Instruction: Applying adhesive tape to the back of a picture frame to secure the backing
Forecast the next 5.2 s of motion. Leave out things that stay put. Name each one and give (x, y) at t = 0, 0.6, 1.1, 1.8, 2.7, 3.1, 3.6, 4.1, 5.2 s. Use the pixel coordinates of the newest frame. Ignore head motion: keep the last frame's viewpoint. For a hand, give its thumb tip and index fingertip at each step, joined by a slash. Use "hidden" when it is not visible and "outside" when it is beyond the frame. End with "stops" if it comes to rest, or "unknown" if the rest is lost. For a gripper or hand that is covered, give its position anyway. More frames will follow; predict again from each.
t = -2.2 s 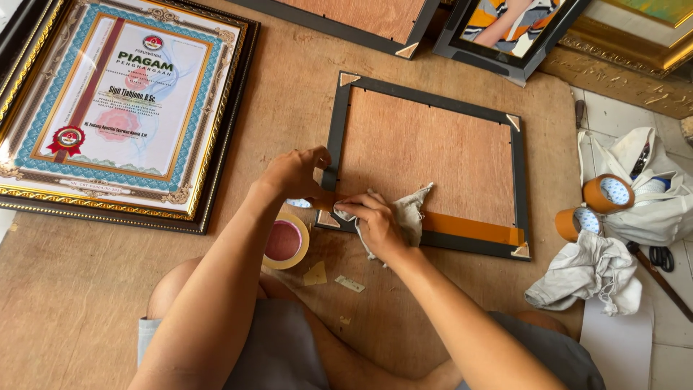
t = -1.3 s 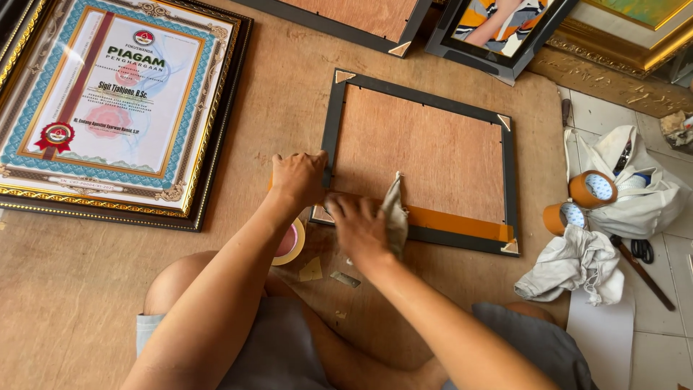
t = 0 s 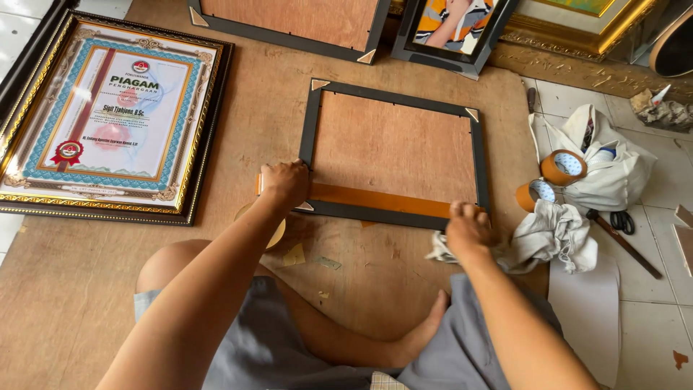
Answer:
black picture frame with plywood backing: (394, 154) (401, 158) (409, 161) (402, 154) stops
small off-white rag: (444, 249) (460, 229) (450, 246) (395, 209) (400, 282) stops
thin brown tape roll: (261, 183) (263, 183) (275, 189) hidden (297, 194) (298, 185) (299, 187) (299, 187) (350, 204)
small razor blade: (330, 262) (330, 262) (330, 262) (330, 262) (326, 234) (316, 196) (313, 197) (318, 211) (390, 216)
left hand: (297, 174)/(297, 174) (303, 172)/(299, 175) (313, 186)/(309, 187) (323, 195)/(314, 186) (306, 187)/(299, 172) (308, 187)/(301, 184) (310, 186)/(304, 185) (308, 188)/(301, 187) (348, 210)/(339, 210)
right hand: (459, 228)/(458, 205) (428, 221)/(419, 208) (469, 223)/(473, 206) (352, 235)/(329, 206) (329, 244)/(333, 245) (322, 204)/(320, 199) (321, 194)/(310, 199) (323, 221)/(327, 225) (386, 215)/(392, 213)

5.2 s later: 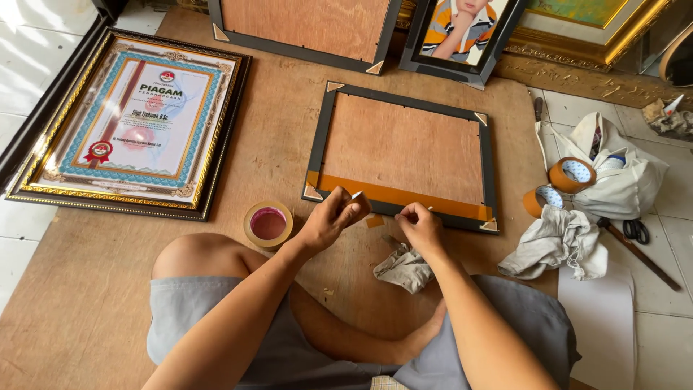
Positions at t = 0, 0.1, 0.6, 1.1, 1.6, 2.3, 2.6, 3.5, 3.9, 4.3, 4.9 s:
thin brown tape roll: (358, 203) (360, 202) (361, 221) (356, 244) stops
yellow tape roll with pink core: (267, 223) (267, 223) (267, 223) (276, 222) (344, 214) (331, 212) (293, 193) (297, 183) (300, 189) (301, 193) (306, 193)
small razor blade: (398, 217) (392, 239) (391, 247) (390, 255) stops
left hand: (356, 206)/(348, 207) (356, 208)/(348, 210) (365, 246)/(358, 239) (286, 227)/(271, 220) (337, 226)/(336, 217) (344, 233)/(340, 204) (319, 194)/(301, 182) (326, 187)/(311, 171) (335, 190)/(314, 173) stops
right hand: (394, 215)/(400, 214) (390, 230)/(390, 227) (365, 212)/(361, 205) (374, 217)/(373, 207) (390, 224)/(385, 209) (396, 210)/(406, 196) (466, 197)/(476, 192) (496, 214)/(498, 218) (503, 214)/(504, 217) stops

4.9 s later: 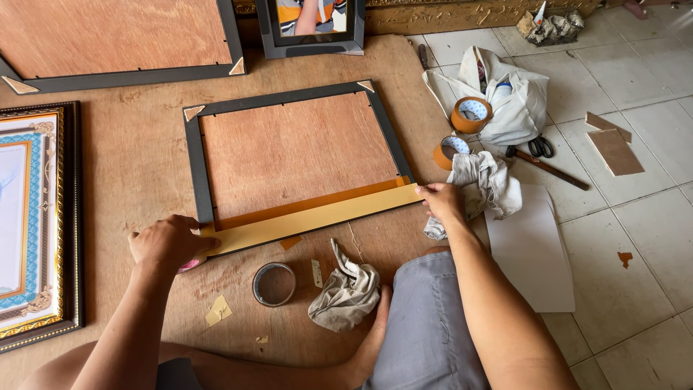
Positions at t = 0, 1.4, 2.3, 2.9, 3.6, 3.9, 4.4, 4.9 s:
small off-white rag: (344, 295) (344, 295) (344, 295) (344, 295) (364, 251) (349, 246) (345, 252) (375, 250)
yellow tape roll with pink core: (189, 255) (187, 254) (149, 260) (147, 259) stops
left hand: (220, 245)/(198, 228) (210, 240)/(195, 229) (207, 238)/(192, 234) (196, 240)/(190, 237) (193, 240)/(189, 237) (190, 241)/(189, 238) (196, 244)/(191, 239) (197, 245)/(189, 241)
right hand: (418, 188)/(422, 188) (417, 181)/(422, 186) (416, 190)/(419, 184) (415, 190)/(418, 184) (367, 233)/(359, 220) (348, 227)/(344, 223) (363, 230)/(358, 209) (390, 234)/(392, 207)

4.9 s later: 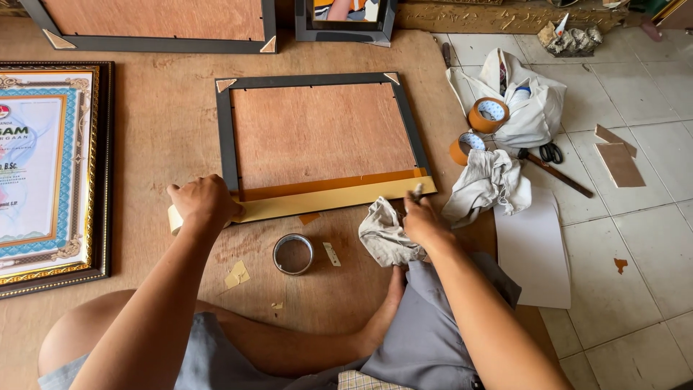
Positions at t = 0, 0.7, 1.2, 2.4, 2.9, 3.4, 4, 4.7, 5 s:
small off-white rag: (388, 233) (397, 227) (396, 227) (400, 216) (368, 226) (353, 224) (377, 212) (342, 218) (366, 222)
yellow tape roll with pink core: (179, 218) (178, 218) (179, 217) (179, 217) (179, 217) (178, 215) (182, 216) (185, 214) (216, 219)
left hand: (228, 207)/(220, 203) (230, 207)/(219, 200) (230, 206)/(221, 201) (225, 200)/(222, 202) (223, 200)/(222, 201) (222, 195)/(221, 198) (230, 195)/(225, 197) (237, 193)/(228, 196) (241, 202)/(223, 203)
right hand: (406, 216)/(410, 192) (428, 201)/(438, 178) (421, 208)/(417, 192) (423, 187)/(415, 180) (363, 211)/(361, 181) (325, 220)/(314, 196) (393, 196)/(391, 175) (290, 229)/(263, 212) (341, 218)/(325, 195)

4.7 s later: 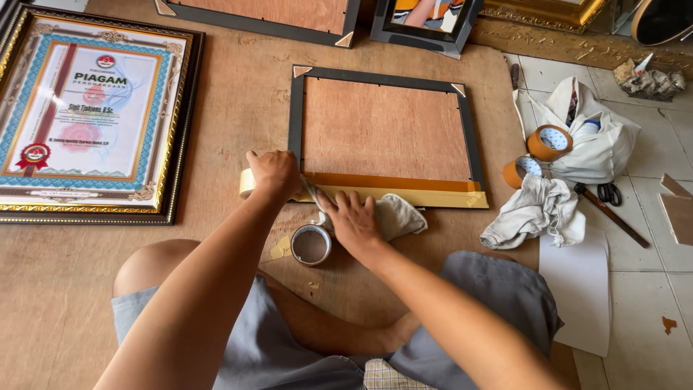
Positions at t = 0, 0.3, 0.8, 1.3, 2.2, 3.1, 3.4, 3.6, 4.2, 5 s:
small off-white rag: (390, 217) (412, 226) (383, 206) (380, 206) (378, 205) (391, 217) (380, 208) (378, 209) (379, 215) (385, 215)
yellow tape roll with pink core: (249, 183) (277, 194) (278, 188) (271, 189) stops
left hand: (299, 174)/(289, 174) (304, 182)/(285, 180) (306, 179)/(300, 177) (300, 178)/(288, 176) (297, 189)/(284, 178) (296, 184)/(300, 163) (298, 185)/(299, 166) (294, 185)/(298, 166) (290, 184)/(296, 164) (289, 185)/(294, 171)
right hand: (340, 217)/(318, 196) (390, 216)/(378, 192) (327, 211)/(309, 197) (331, 205)/(314, 188) (322, 201)/(300, 195) (352, 214)/(326, 203) (330, 210)/(300, 198) (323, 204)/(299, 190) (402, 201)/(390, 182) (354, 206)/(328, 197)

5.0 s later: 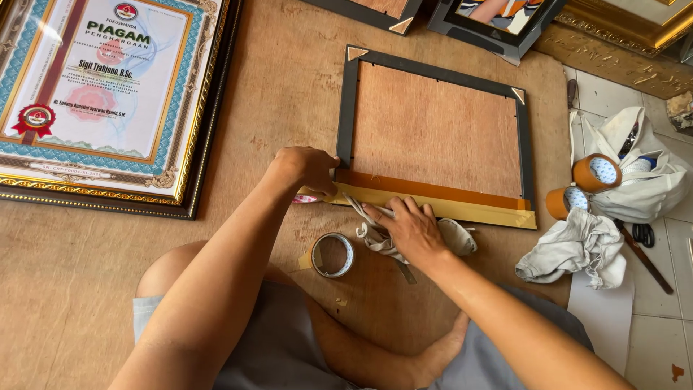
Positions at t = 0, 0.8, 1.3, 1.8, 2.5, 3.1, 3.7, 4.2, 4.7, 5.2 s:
small off-white rag: (428, 238) (424, 237) (408, 240) (408, 241) (491, 245) (439, 227) (427, 224) (431, 226) (423, 227) (429, 243)
right hand: (393, 222)/(366, 209) (388, 218)/(364, 204) (407, 226)/(392, 200) (404, 221)/(386, 196) (520, 233)/(525, 210) (377, 219)/(364, 198) (362, 212)/(354, 194) (365, 213)/(352, 199) (363, 218)/(337, 202) (453, 244)/(462, 200)

